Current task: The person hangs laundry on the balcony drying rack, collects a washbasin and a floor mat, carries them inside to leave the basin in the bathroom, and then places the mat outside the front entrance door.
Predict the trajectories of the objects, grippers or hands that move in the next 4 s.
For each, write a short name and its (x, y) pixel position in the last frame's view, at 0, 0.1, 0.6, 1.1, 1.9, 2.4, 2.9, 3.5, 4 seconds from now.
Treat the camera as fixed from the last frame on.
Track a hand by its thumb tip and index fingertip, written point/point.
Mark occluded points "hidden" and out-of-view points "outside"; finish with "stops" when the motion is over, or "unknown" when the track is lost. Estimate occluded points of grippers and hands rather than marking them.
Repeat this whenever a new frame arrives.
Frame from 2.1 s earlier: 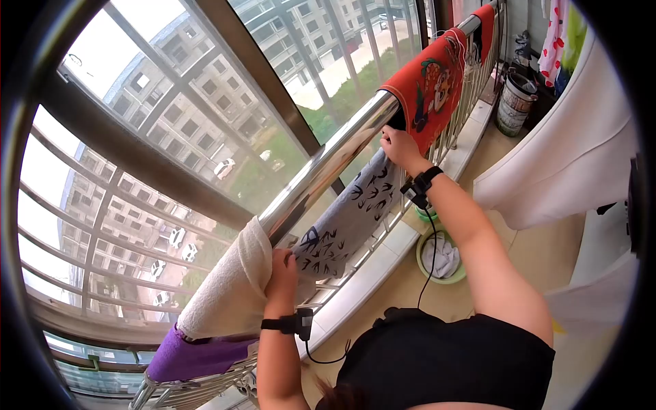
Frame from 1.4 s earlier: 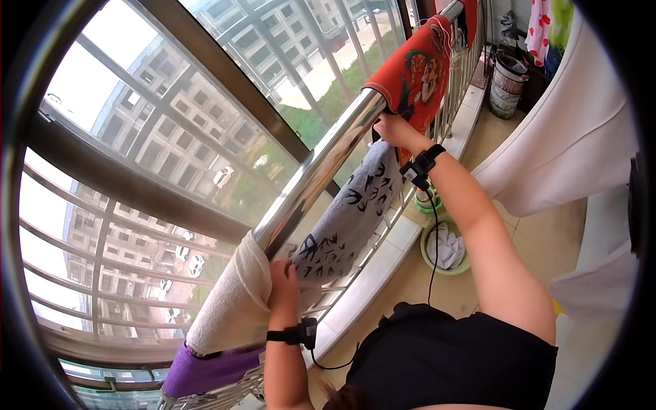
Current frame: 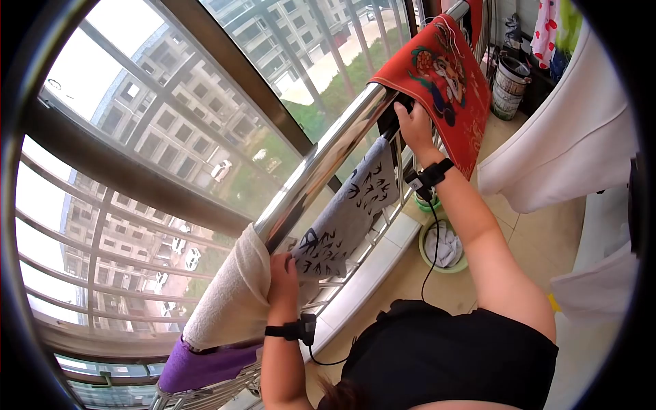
grey cloth with black print: (346, 213) (346, 213) (347, 213) (346, 214) (346, 212) (346, 213) (343, 214) (345, 214) (365, 191)
red floor mat with cartoon dragon: (439, 82) (438, 80) (424, 71) (427, 72) (429, 65) (438, 49) (438, 60) stops
right hand: (397, 102)/(404, 91) (397, 99)/(405, 88) (391, 98)/(405, 83) (386, 74)/(384, 77) (396, 53)/(386, 56) (415, 51)/(409, 58) (393, 120)/(394, 119) (385, 120)/(388, 119) (400, 116)/(403, 108)

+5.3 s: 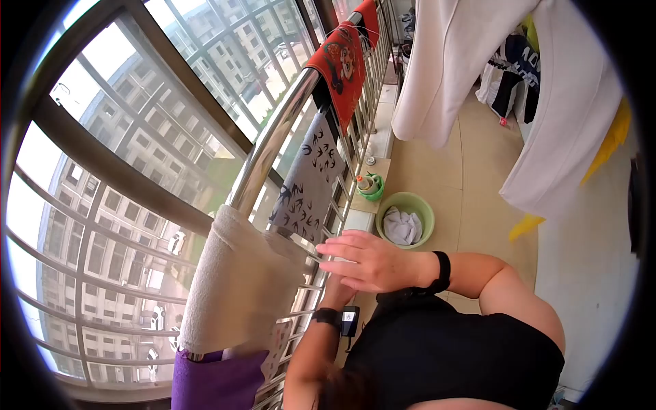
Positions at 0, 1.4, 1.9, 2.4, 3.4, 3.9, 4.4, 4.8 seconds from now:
red floor mat with cartoon dragon: (341, 70) (341, 70) (341, 70) (341, 70) (341, 70) (335, 70) (351, 68) (362, 54)
thin white wire hanger: (354, 28) (354, 28) (354, 28) (339, 27) (342, 28) (346, 25) stops
left hand: (350, 258)/(354, 246) outside (186, 289)/(203, 268) (241, 140)/(236, 148) (269, 117)/(262, 125) (277, 123)/(267, 141) (263, 157)/(256, 163) (247, 202)/(243, 196)

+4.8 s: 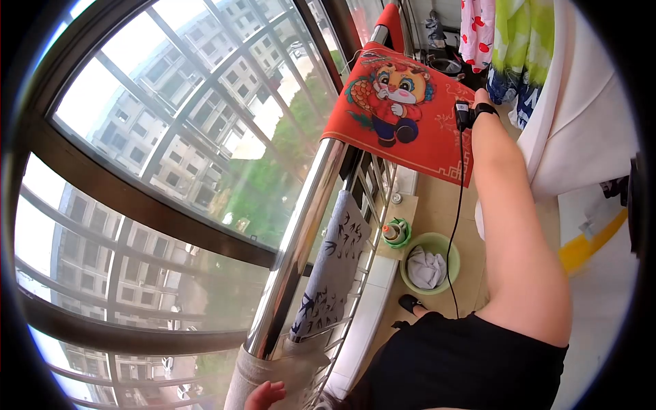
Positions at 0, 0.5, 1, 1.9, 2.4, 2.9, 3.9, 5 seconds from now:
red floor mat with cartoon dragon: (402, 108) (394, 77) (355, 54) (327, 5) (323, 15) (289, 48) hidden outside
left hand: outside/(268, 385) outside/(263, 408) outside/(270, 400) (296, 239)/(273, 223) (264, 146)/(277, 159) (186, 145)/(201, 134) unknown
right hand: (478, 89)/(471, 91) outside outside unknown

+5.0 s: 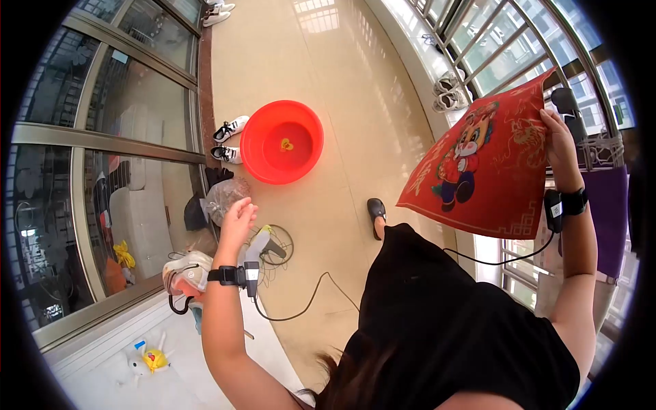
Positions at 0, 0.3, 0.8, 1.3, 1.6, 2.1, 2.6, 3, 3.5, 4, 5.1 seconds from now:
red floor mat with cartoon dragon: (480, 162) (432, 105) (416, 96) (387, 76) (400, 68) (417, 69) (424, 33) (417, 51) (430, 75) (429, 73) (432, 62)
red plastic washbasin: (282, 141) (282, 141) (282, 141) (280, 137) (269, 125) (294, 108) (273, 77) (259, 93) (276, 76) (286, 123) (301, 96)
sliding glass door with flower decal: (154, 31) (154, 31) (154, 31) (154, 31) (154, 31) (154, 31) (154, 31) (154, 31) (154, 31) (148, 150) (193, 48)
left hand: (250, 203)/(249, 197) (258, 208)/(260, 208) (277, 185)/(281, 199) (268, 162)/(271, 165) (248, 154)/(249, 155) (275, 140)/(271, 141) (254, 102)/(252, 105) (228, 117)/(228, 117) (221, 102)/(190, 122) (248, 176)/(223, 203) (265, 123)/(233, 142)
right hand: (542, 108)/(539, 108) (490, 79)/(489, 80) (494, 65)/(494, 66) (445, 23)/(445, 28) (479, 23)/(479, 27) (449, 69)/(451, 70) (469, 23)/(470, 25) (464, 23)/(466, 25) (477, 27)/(478, 29) (484, 36)/(485, 36) (473, 28)/(472, 28)

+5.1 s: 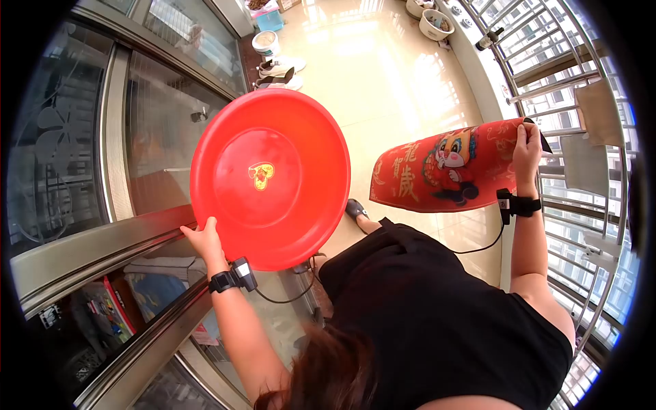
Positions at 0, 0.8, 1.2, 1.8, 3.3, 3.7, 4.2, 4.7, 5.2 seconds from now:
red floor mat with cartoon dragon: (449, 166) (444, 148) (399, 145) (283, 163) (138, 255) (111, 258) (84, 231) (63, 200) (74, 200)
red plastic washbasin: (270, 179) (270, 146) (258, 156) (206, 220) (133, 283) (105, 295) (83, 289) (75, 263) (73, 247)
sliding glass door with flower decal: (118, 138) (112, 97) (132, 77) (135, 3) stops
left hand: (210, 215)/(182, 224) (200, 172)/(162, 184) (201, 156)/(164, 144) (192, 204)/(196, 199) (122, 299)/(121, 296) (95, 294)/(95, 293) (73, 270)/(64, 251) (65, 235)/(65, 228) (67, 235)/(64, 231)
right hand: (523, 123)/(521, 124) (515, 118)/(516, 120) (476, 117)/(477, 119) (344, 156)/(345, 155) (133, 248)/(128, 247) (93, 240)/(93, 237) (77, 233)/(76, 232) (61, 222)/(60, 222) (87, 158)/(84, 151)

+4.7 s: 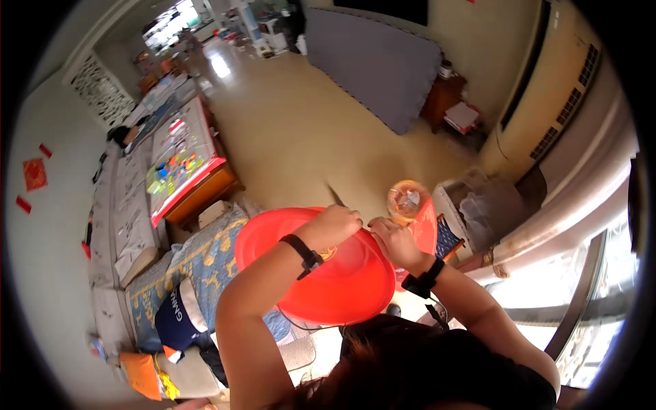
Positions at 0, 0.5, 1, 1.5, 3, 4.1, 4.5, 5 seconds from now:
red floor mat with cartoon dragon: (415, 241) (384, 203) (365, 204) (366, 207) (378, 213) (383, 231) (392, 236) (388, 234)
red plastic washbasin: (316, 264) (322, 226) (313, 208) (312, 208) (328, 212) (352, 227) hidden hidden
sliding glass door with flower decal: (579, 287) (579, 287) (564, 332) (561, 335) (501, 400) (492, 399) stops
left hand: (347, 225)/(357, 222) (327, 191)/(332, 185) (312, 169)/(322, 163) (301, 168)/(312, 160) (331, 168)/(328, 172) (373, 223)/(372, 221) (392, 228)/(390, 226) (386, 227)/(385, 225)
right hand: (376, 232)/(374, 226) (462, 263)/(468, 250) (509, 364)/(512, 365) (496, 378)/(497, 380) outside outside outside outside

